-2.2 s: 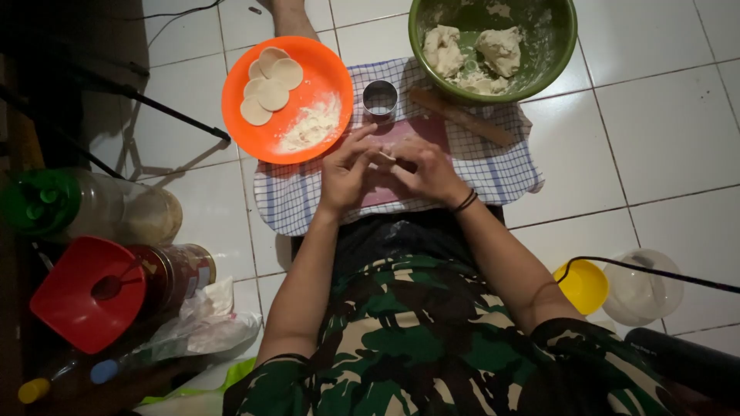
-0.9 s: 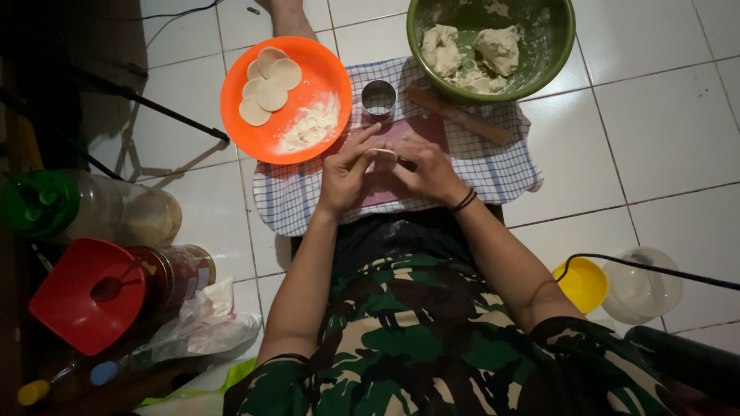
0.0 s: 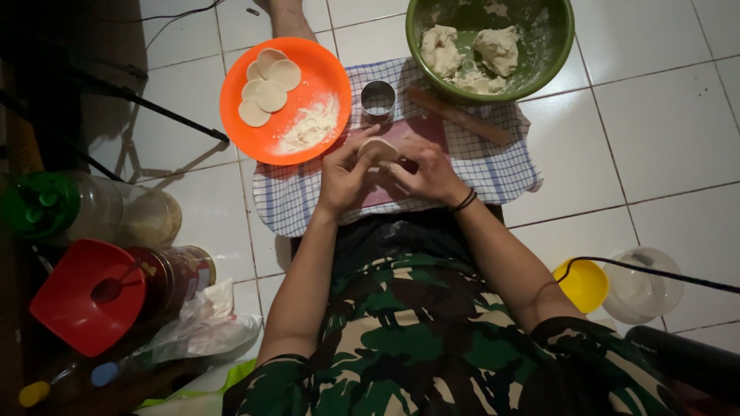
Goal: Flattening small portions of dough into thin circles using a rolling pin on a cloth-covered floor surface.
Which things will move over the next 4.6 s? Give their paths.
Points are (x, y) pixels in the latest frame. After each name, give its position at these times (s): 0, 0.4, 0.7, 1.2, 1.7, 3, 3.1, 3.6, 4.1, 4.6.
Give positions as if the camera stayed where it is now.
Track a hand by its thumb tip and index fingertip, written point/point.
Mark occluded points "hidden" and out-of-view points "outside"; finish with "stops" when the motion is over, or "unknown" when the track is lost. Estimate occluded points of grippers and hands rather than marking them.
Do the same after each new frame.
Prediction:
round dough wrapper: (377, 150) (378, 150) (374, 158) (380, 152) (392, 151) stops
left hand: (376, 152)/(381, 147) (383, 156)/(382, 142) (391, 165)/(385, 143) (387, 156)/(380, 142) (408, 153)/(398, 139) (402, 150)/(403, 148) (402, 150)/(404, 152) (410, 157)/(411, 152) (401, 149)/(403, 153) (402, 150)/(404, 151)
right hand: (387, 165)/(388, 161) (386, 168)/(385, 164) (385, 169)/(387, 170) (396, 156)/(391, 153) (408, 158)/(408, 157) (400, 163)/(402, 168) (396, 163)/(401, 169) (402, 166)/(401, 168) (399, 163)/(397, 163) (402, 157)/(398, 163)

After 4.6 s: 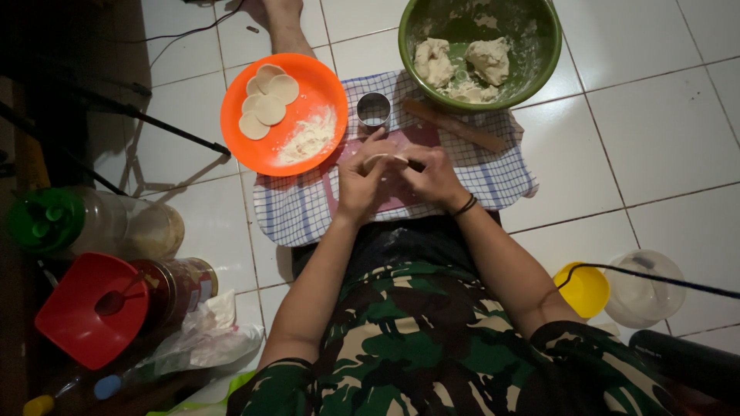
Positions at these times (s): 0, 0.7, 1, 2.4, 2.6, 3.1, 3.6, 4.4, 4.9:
left hand: (397, 156)/(399, 157) (395, 156)/(398, 159) (383, 150)/(388, 156) (391, 158)/(399, 162) (382, 153)/(394, 159) (381, 153)/(393, 156) (381, 151)/(395, 157) (373, 147)/(388, 143) (384, 151)/(393, 154)
right hand: (398, 163)/(394, 169) (391, 173)/(391, 169) (397, 166)/(395, 163) (388, 177)/(387, 168) (394, 166)/(392, 164) (393, 167)/(391, 162) (390, 165)/(392, 165) (395, 158)/(395, 162) (392, 166)/(393, 166)

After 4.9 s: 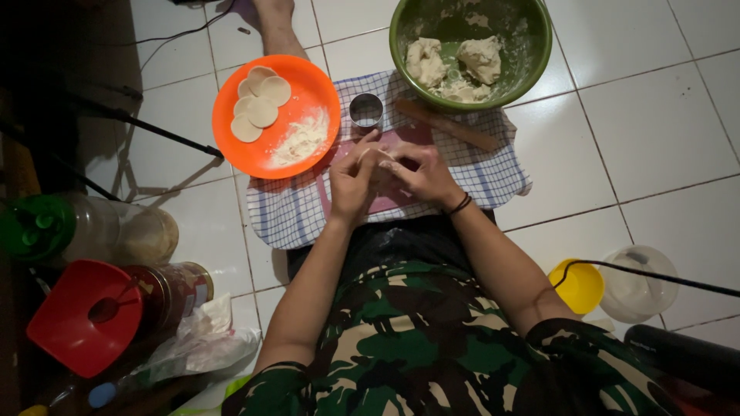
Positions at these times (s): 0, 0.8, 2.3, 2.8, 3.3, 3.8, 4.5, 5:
left hand: (378, 150)/(388, 153) (383, 154)/(377, 146) (379, 160)/(386, 148) (359, 145)/(379, 139) (371, 150)/(390, 154) (375, 148)/(388, 150) (374, 147)/(384, 147) (365, 147)/(379, 140)

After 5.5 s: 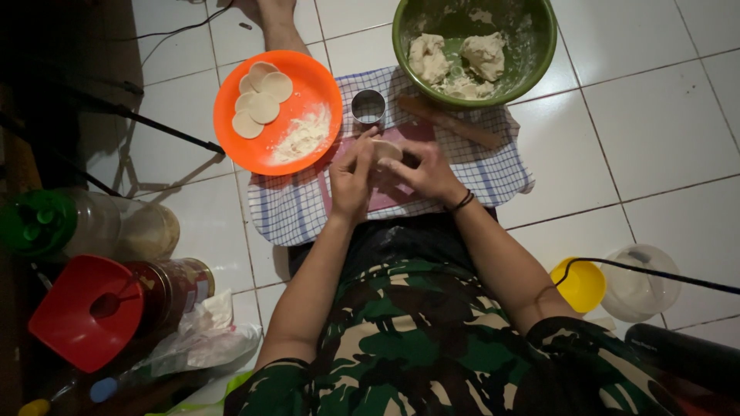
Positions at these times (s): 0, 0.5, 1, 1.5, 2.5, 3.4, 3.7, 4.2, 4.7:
left hand: (373, 144)/(382, 137) (377, 149)/(388, 143) (377, 150)/(390, 143) (375, 149)/(388, 146) (375, 149)/(389, 148) (370, 147)/(381, 136) (369, 147)/(380, 138) (375, 149)/(393, 155) (380, 148)/(396, 151)

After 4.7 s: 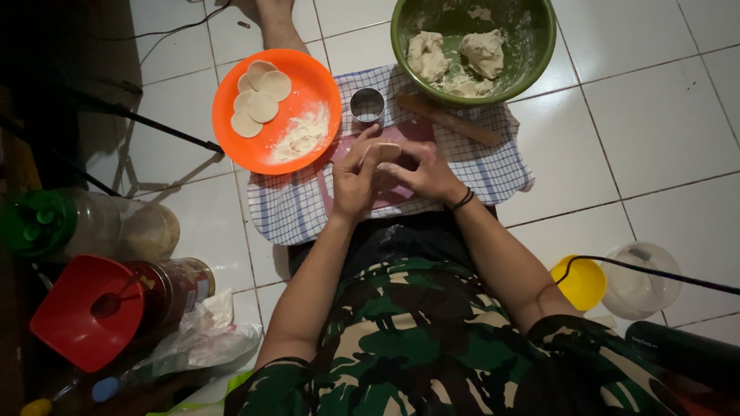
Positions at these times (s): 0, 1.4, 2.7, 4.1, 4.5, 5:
left hand: (380, 146)/(396, 149) (377, 149)/(385, 139) (374, 147)/(392, 147) (372, 147)/(385, 138) (377, 147)/(390, 143) (377, 147)/(389, 144)

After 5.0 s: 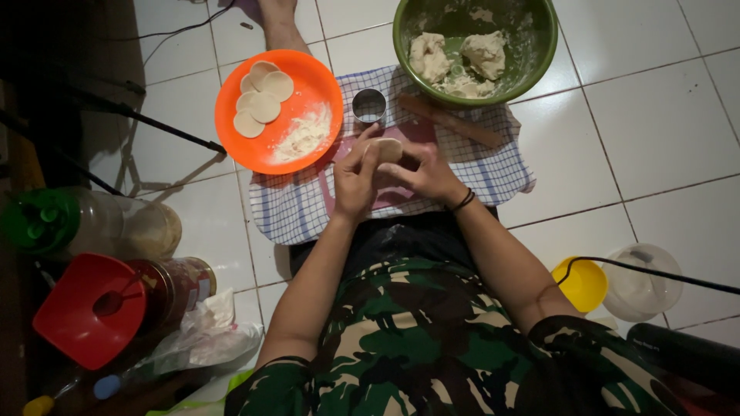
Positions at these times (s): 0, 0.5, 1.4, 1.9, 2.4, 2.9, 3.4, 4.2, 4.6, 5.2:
right hand: (382, 169)/(387, 166) (385, 166)/(386, 163) (385, 171)/(389, 170) (386, 162)/(388, 164) (391, 157)/(391, 153) (391, 156)/(394, 152) (392, 156)/(393, 159) (382, 175)/(383, 166) stops

